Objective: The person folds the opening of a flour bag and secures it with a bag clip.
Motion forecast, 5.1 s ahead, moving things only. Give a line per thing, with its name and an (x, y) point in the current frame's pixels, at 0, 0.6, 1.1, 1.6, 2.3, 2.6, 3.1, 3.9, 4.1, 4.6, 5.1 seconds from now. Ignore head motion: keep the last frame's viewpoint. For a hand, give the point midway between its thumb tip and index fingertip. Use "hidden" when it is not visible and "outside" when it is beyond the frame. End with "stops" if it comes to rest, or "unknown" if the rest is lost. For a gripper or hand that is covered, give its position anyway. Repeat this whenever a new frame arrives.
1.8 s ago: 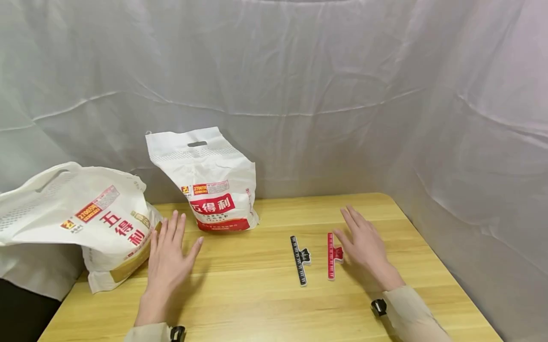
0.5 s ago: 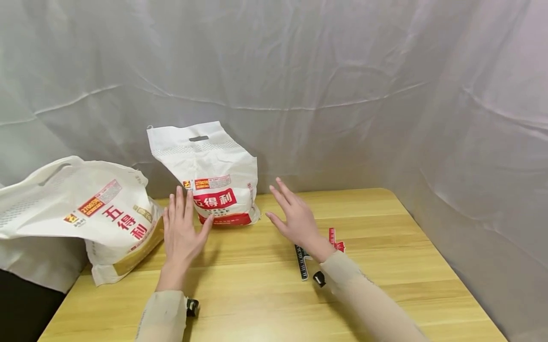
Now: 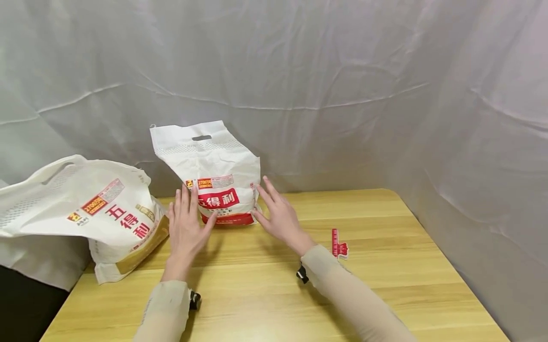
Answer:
white flour bag with red label: (216, 178) (216, 178) (216, 177) (215, 177) (219, 176) (223, 175) (232, 174) (253, 174) (259, 174) (276, 173) (291, 172)
left hand: (207, 199) (211, 197) (212, 197) (213, 197) (218, 197) (222, 197) (232, 196) (250, 194) (256, 194) (272, 193) (288, 191)
right hand: (256, 198) (248, 195) (247, 195) (247, 195) (252, 194) (255, 193) (264, 193) (283, 192) (289, 192) (306, 192) (321, 190)

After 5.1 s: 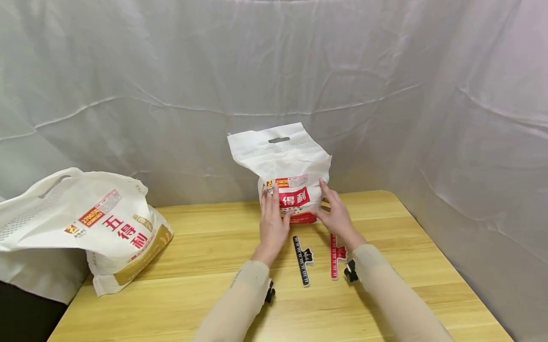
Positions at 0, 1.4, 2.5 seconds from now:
left hand: (285, 197) (288, 199) (288, 163)
right hand: (318, 195) (330, 192) (350, 175)

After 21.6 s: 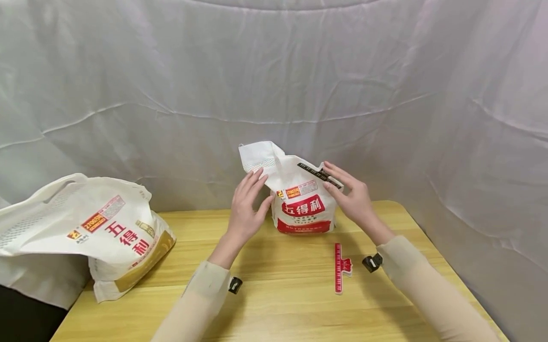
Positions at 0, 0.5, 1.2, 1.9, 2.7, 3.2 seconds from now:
left hand: (271, 186) (241, 194) (183, 201) (134, 214) (73, 245) (82, 248)
right hand: (326, 176) (317, 185) (280, 199) (234, 203) (201, 208) (185, 213)

